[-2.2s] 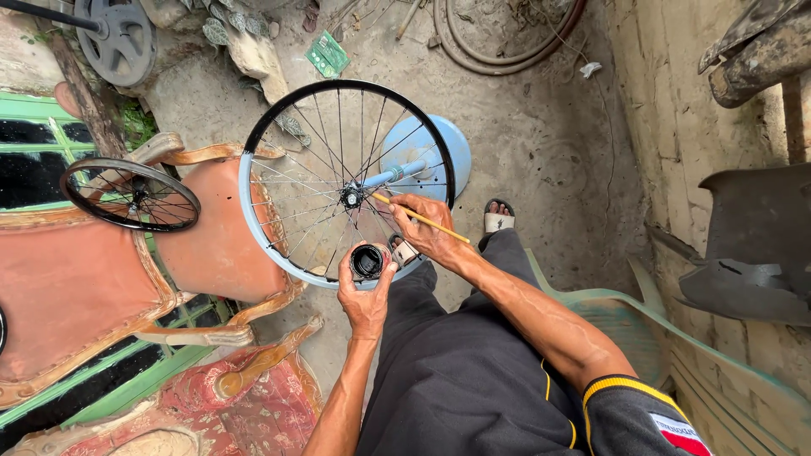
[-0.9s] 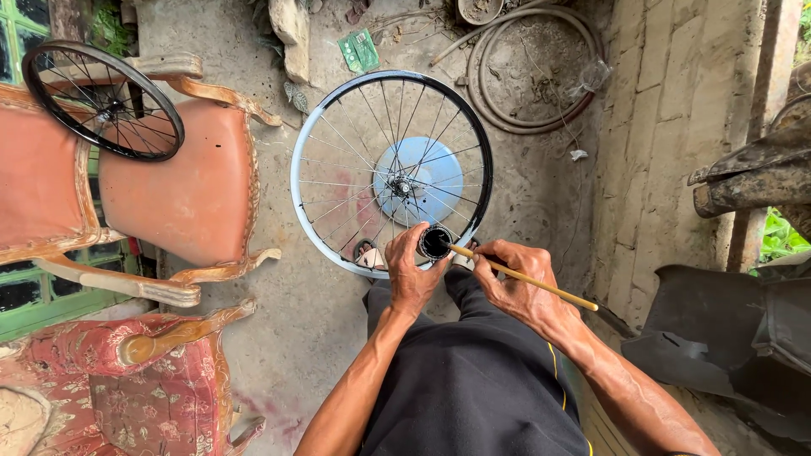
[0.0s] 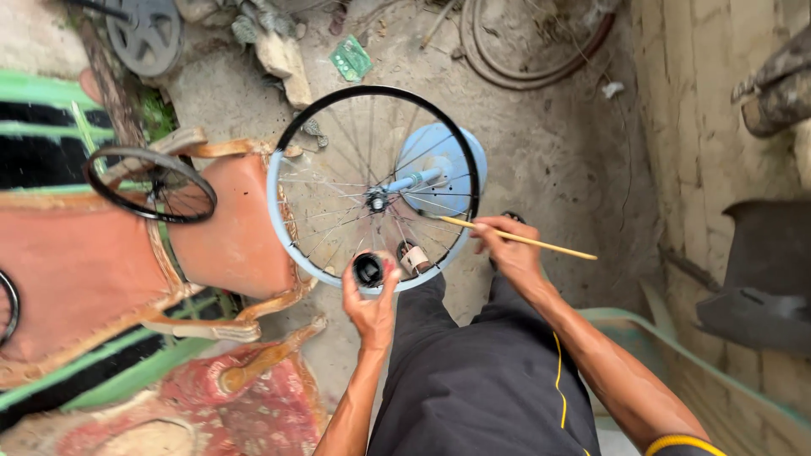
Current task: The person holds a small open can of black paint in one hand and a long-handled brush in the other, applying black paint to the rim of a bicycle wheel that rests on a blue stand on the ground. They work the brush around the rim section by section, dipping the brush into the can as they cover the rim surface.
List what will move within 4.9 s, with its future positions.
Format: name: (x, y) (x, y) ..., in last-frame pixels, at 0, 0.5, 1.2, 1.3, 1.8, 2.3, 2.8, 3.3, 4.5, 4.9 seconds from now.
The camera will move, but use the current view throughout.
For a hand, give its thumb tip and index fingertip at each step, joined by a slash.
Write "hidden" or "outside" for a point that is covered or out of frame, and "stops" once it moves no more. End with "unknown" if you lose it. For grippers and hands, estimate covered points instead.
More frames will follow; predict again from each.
small open can of black paint: (369, 270) (361, 279) (368, 282) (370, 281) (371, 277) (376, 276) (382, 278) (382, 277) stops
long wooden-handled paintbrush: (513, 237) (450, 234) (441, 230) (438, 232) (450, 231) (450, 222) (462, 217) (469, 219) (476, 225) (479, 222)
left hand: (396, 271)/(366, 254) (390, 281)/(356, 262) (396, 282)/(363, 263) (398, 283)/(365, 263) (398, 276)/(365, 260) (404, 277)/(372, 259) (410, 280)/(377, 261) (409, 278)/(378, 261) (412, 273)/(379, 255) (413, 272)/(380, 254)
right hand: (480, 227)/(475, 222) (424, 223)/(423, 215) (419, 219)/(419, 212) (416, 221)/(416, 215) (426, 221)/(429, 214) (426, 212)/(428, 207) (438, 207)/(438, 204) (445, 207)/(446, 203) (451, 213)/(454, 209) (453, 212)/(455, 208)

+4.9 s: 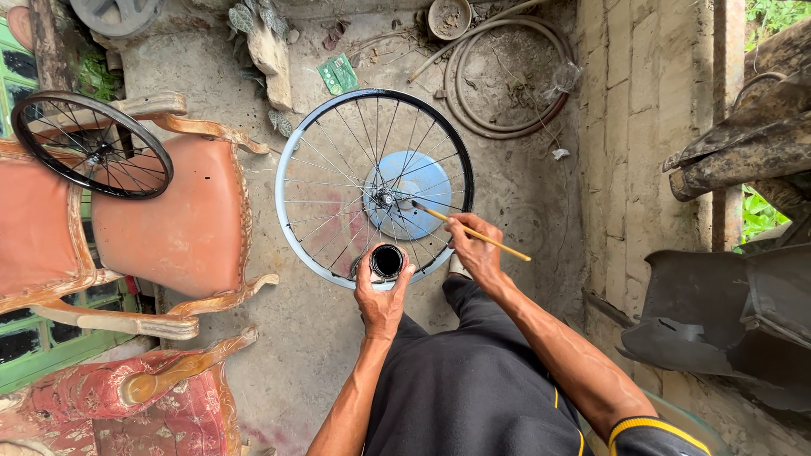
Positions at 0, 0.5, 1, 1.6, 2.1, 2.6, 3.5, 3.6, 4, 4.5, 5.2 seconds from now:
small open can of black paint: (385, 263) (386, 263) (388, 264) (389, 264) (393, 260) (396, 245) (400, 244) stops
long wooden-handled paintbrush: (471, 232) (446, 229) (449, 230) (507, 228) (486, 203) (486, 201) (499, 200) (498, 201) (499, 203) (501, 205) (517, 204)
left hand: (412, 267)/(382, 246) (413, 267)/(383, 247) (414, 267)/(382, 247) (413, 267)/(384, 247) (417, 265)/(386, 244) (419, 250)/(387, 227) (423, 251)/(390, 228) stops
right hand: (452, 219)/(451, 217) (428, 222)/(427, 214) (433, 221)/(433, 214) (483, 214)/(481, 210) (463, 196)/(461, 195) (464, 196)/(462, 196) (477, 193)/(474, 193) (475, 194)/(473, 195) (478, 197)/(475, 196) (480, 199)/(478, 197) (496, 200)/(492, 195)

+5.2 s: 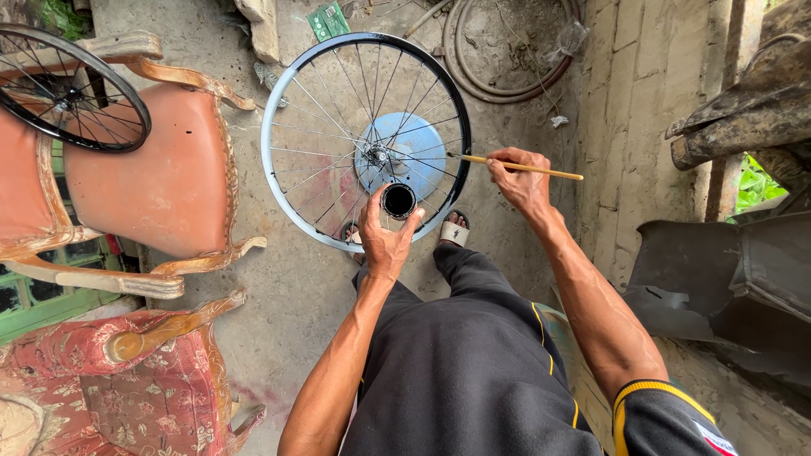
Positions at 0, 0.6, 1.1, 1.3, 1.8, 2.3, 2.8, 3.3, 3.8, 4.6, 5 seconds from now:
small open can of black paint: (398, 203) (401, 201) (402, 202) (407, 205) (417, 210) (418, 209) (417, 205) (428, 203) (438, 208) (400, 209) (361, 224)
long wooden-handled paintbrush: (516, 166) (512, 168) (538, 173) (553, 180) (514, 233) (518, 230) (557, 232) (522, 241) (516, 237) (529, 234) (501, 282)
left hand: (422, 212)/(390, 186) (424, 210)/(392, 184) (425, 212)/(393, 187) (428, 214)/(397, 188) (438, 220)/(406, 193) (438, 220)/(407, 193) (438, 216)/(407, 188) (445, 214)/(416, 184) (450, 219)/(426, 188) (415, 224)/(387, 190) (379, 242)/(351, 205)
right hand: (493, 161)/(490, 156) (491, 160)/(488, 155) (509, 162)/(504, 155) (522, 169)/(521, 163) (494, 214)/(491, 206) (491, 216)/(490, 209) (505, 206)/(505, 196) (471, 223)/(468, 215) (467, 222)/(464, 214) (474, 221)/(470, 217) (467, 260)/(464, 251)

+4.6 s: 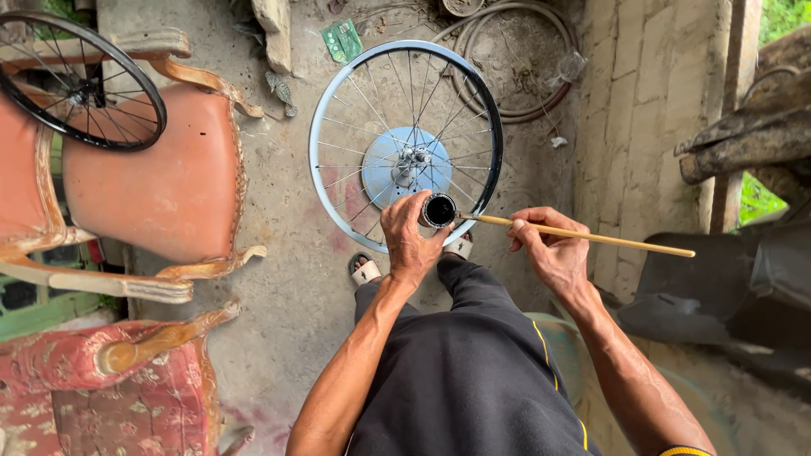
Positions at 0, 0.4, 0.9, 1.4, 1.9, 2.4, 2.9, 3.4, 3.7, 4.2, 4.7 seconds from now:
small open can of black paint: (438, 212) (400, 226) (400, 238) (406, 249) (407, 249) (408, 247) (410, 247) (414, 247) (416, 249) (419, 252) (420, 255)
long wooden-handled paintbrush: (574, 234) (541, 281) (508, 243) (492, 215) (508, 227) (512, 225) (518, 228) (523, 228) (525, 229) (520, 227) (515, 221)
left hand: (452, 227)/(428, 192) (416, 243)/(391, 206) (422, 249)/(393, 219) (423, 261)/(397, 231) (425, 261)/(399, 231) (427, 260)/(400, 229) (428, 261)/(403, 230) (432, 262)/(406, 230) (433, 262)/(407, 231) (437, 265)/(409, 233) (438, 268)/(410, 236)
right hand: (520, 221)/(515, 218) (507, 261)/(502, 252) (488, 228)/(489, 217) (472, 204)/(471, 193) (485, 216)/(484, 208) (488, 213)/(486, 205) (495, 217)/(493, 211) (501, 217)/(499, 210) (504, 219)/(500, 212) (500, 222)/(497, 214) (499, 213)/(495, 208)

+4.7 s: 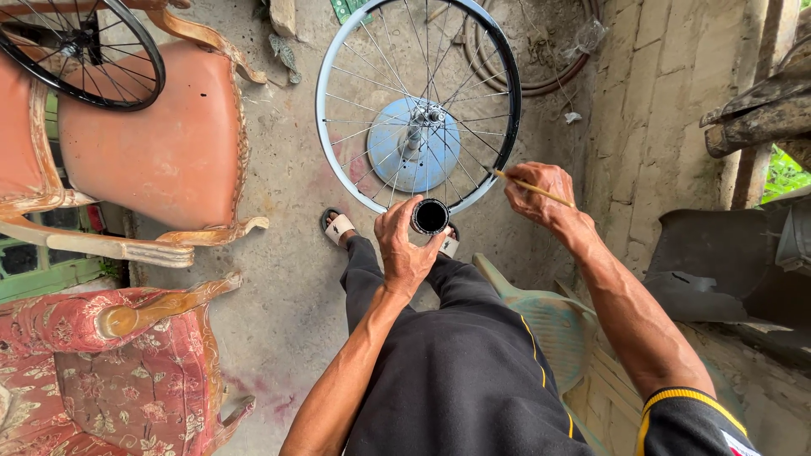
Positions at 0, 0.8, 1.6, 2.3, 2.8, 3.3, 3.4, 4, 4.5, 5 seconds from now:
small open can of black paint: (430, 218) (426, 221) (415, 224) stops
long wooden-handled paintbrush: (530, 186) (536, 179) (503, 156) (507, 155) (532, 195) (482, 197) (485, 196) (464, 196) (467, 206) (468, 199)
left hand: (448, 232)/(420, 197) (443, 236)/(417, 202) (434, 238)/(405, 206) stops
right hand: (513, 178)/(509, 173) (507, 171)/(503, 166) (472, 145)/(470, 133) (479, 148)/(476, 142) (505, 178)/(498, 174) (461, 184)/(461, 176) (462, 182)/(461, 175) (446, 175)/(446, 171) (446, 185)/(448, 175) (448, 182)/(448, 175)

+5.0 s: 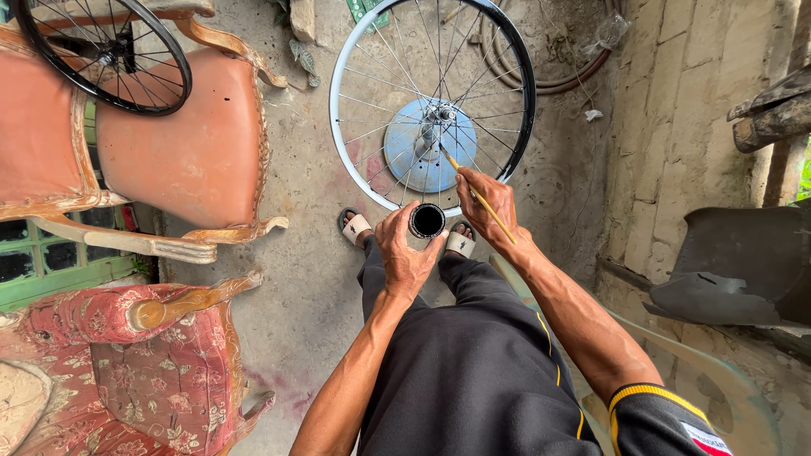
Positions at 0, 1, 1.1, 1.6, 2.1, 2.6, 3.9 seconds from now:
small open can of black paint: (426, 222) (423, 222) (422, 221) (432, 218) (442, 220) (437, 218) (411, 227)
long wooden-handled paintbrush: (479, 196) (496, 209) (495, 212) (550, 259) (543, 260) (585, 243) (505, 218)
left hand: (445, 235)/(418, 204) (440, 235)/(415, 205) (440, 234)/(414, 205) (448, 231)/(422, 199) (454, 233)/(430, 200) (454, 232)/(427, 200) (430, 239)/(401, 212)
right hand: (459, 179)/(459, 173) (472, 197)/(471, 187) (473, 197)/(469, 189) (495, 240)/(489, 233) (494, 240)/(488, 233) (528, 223)/(523, 224) (477, 206)/(476, 198)

